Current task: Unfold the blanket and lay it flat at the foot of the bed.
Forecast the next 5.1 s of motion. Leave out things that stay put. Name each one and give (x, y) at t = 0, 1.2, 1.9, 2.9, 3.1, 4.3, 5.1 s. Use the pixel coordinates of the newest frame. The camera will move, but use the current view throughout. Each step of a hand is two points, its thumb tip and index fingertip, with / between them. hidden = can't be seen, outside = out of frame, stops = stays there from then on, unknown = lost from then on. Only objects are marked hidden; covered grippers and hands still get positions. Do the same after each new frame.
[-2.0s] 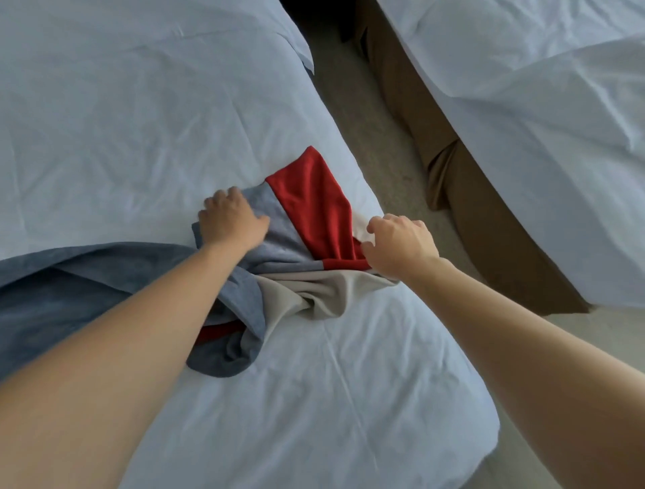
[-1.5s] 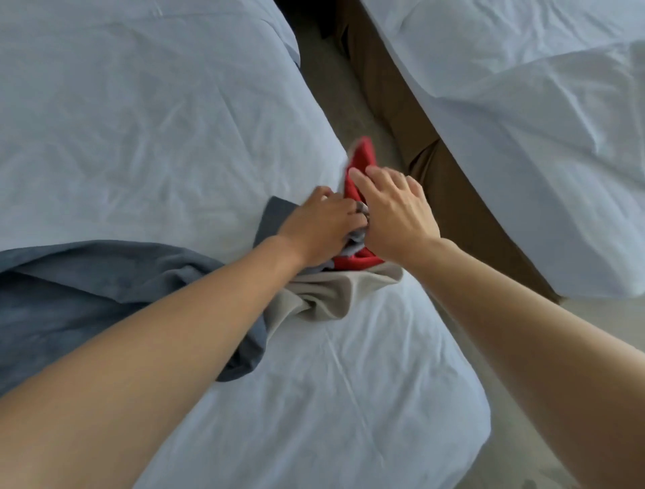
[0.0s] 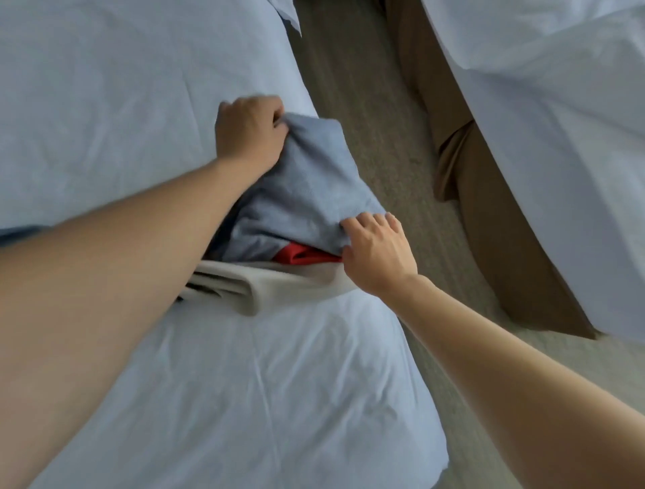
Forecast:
blue-gray blanket with red stripe: (267, 227) outside (22, 286) (84, 266) (66, 264) (50, 264) (91, 259)
left hand: (280, 123)/(275, 130) (128, 341)/(121, 302) (169, 304)/(173, 302) (236, 239)/(244, 233) (239, 251)/(243, 244) (271, 243)/(282, 237) (274, 258)/(281, 246)
right hand: (351, 245)/(347, 232) (191, 288)/(185, 275) (331, 274)/(331, 263) (325, 230)/(319, 219) (327, 226)/(319, 223) (324, 198)/(319, 207) (331, 226)/(330, 222)

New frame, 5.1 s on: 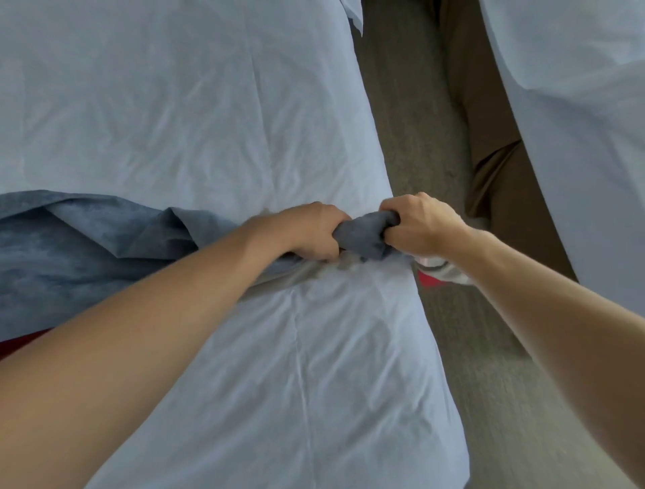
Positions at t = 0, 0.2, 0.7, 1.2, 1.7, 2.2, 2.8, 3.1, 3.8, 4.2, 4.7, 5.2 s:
blue-gray blanket with red stripe: (161, 237) (162, 234) (247, 223) (208, 245) (167, 272) outside (78, 259) (47, 274) outside outside outside outside
left hand: (332, 257)/(338, 246) (339, 234)/(331, 210) (272, 124)/(273, 117) (359, 267)/(352, 254) (349, 304)/(327, 284) (82, 232)/(85, 209) outside/(6, 165) outside outside outside outside outside
right hand: (390, 232)/(389, 228) (389, 207)/(389, 199) (429, 175)/(422, 176) (401, 262)/(395, 253) (358, 304)/(353, 283) (188, 220)/(177, 202) (183, 147)/(189, 147) (132, 200)/(127, 186) outside outside outside outside

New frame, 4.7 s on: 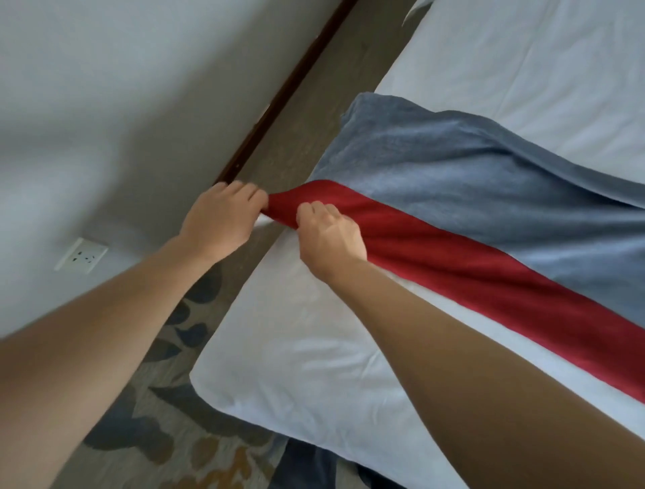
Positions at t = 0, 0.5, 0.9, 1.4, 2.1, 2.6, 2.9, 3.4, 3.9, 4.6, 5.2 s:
blue-gray blanket with red stripe: (514, 227) (509, 236) (496, 221) (479, 228) (498, 225) (570, 253) (594, 285) outside outside outside outside
left hand: (258, 223)/(260, 208) (289, 236)/(289, 231) (267, 237)/(273, 233) (386, 90)/(399, 86) (400, 80)/(402, 82) (508, 102)/(510, 97) (605, 167)/(595, 162) outside outside outside outside
right hand: (313, 231)/(308, 224) (328, 242)/(323, 242) (297, 201)/(304, 202) (467, 112)/(460, 107) (496, 108)/(488, 109) (609, 164)/(603, 161) outside outside outside outside outside

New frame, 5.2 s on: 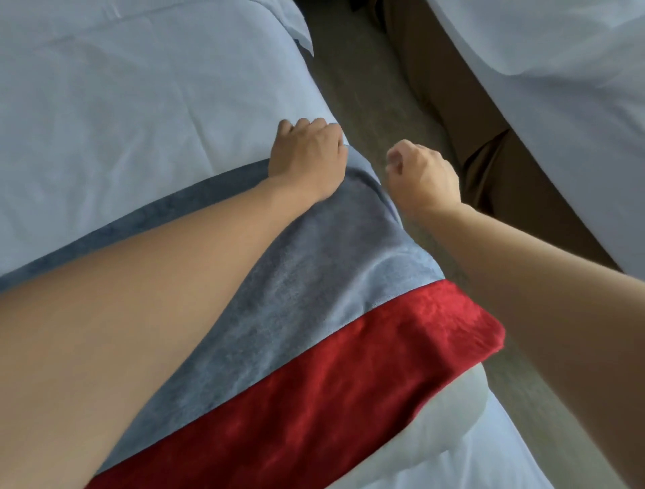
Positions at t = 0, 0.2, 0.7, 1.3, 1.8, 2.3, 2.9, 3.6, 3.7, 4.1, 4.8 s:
blue-gray blanket with red stripe: (267, 333) (280, 324) (271, 321) (183, 371) (198, 412) (175, 424) (211, 431) (175, 439) (171, 441) outside outside
left hand: (334, 134)/(330, 143) (352, 136)/(341, 135) (380, 184)/(377, 161) (440, 370)/(435, 354) (444, 385)/(444, 387) (484, 431)/(441, 417) (488, 479)/(475, 461) outside outside outside outside
right hand: (399, 160)/(391, 162) (440, 206)/(435, 207) (468, 306)/(469, 314) (471, 374)/(468, 357) (527, 406)/(527, 402) (478, 410)/(467, 384) (509, 463)/(520, 474) outside outside outside outside

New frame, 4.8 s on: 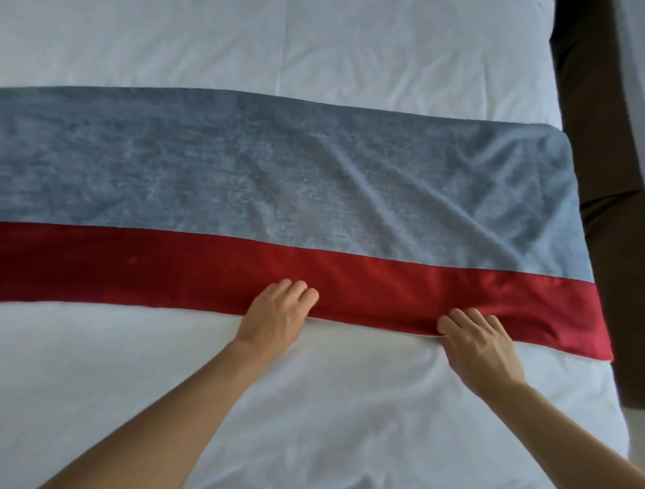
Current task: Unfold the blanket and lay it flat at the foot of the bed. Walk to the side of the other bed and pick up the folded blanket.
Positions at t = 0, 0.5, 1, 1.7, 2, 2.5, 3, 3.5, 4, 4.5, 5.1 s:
blue-gray blanket with red stripe: (282, 207) (201, 181) (200, 154) (127, 147) (62, 131) outside (33, 172) (326, 154) (505, 136) (548, 167) outside
left hand: (290, 310)/(305, 307) (263, 242)/(265, 226) (190, 191)/(171, 155) (116, 112)/(111, 85) (50, 137)/(45, 109) outside (123, 210)/(114, 177) (406, 227)/(397, 190) (471, 192)/(464, 158) (484, 155)/(481, 124) (614, 198)/(616, 159)
right hand: (451, 343)/(452, 340) (283, 239)/(284, 215) (351, 202)/(375, 174) (211, 126)/(229, 92) (47, 139)/(43, 107) (1, 155)/(3, 121) (135, 197)/(143, 162) (410, 201)/(426, 172) (517, 177)/(533, 150) (561, 176)/(572, 175) outside

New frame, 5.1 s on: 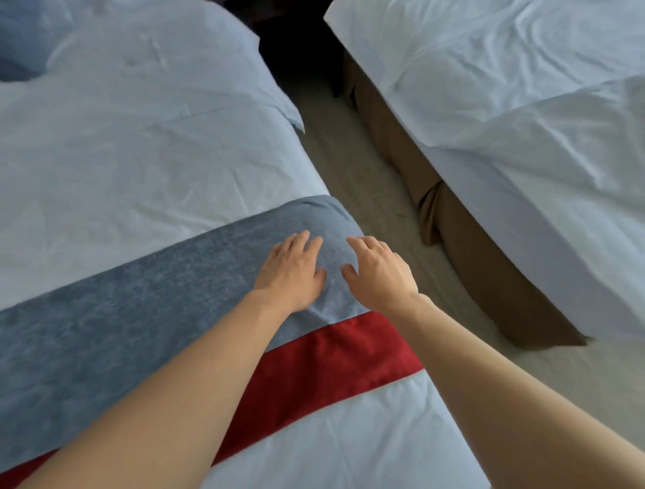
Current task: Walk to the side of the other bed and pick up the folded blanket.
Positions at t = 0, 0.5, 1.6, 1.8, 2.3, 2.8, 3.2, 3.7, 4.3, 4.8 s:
white duvet: (534, 86) (534, 86) (534, 86) (534, 86) (534, 86) (534, 86) (553, 98) (575, 106) (555, 201) (549, 192)
left hand: (323, 265)/(316, 231) (591, 327)/(589, 233) outside outside outside outside outside outside outside outside
right hand: (347, 261)/(351, 233) outside outside outside outside outside outside outside outside outside/(631, 357)

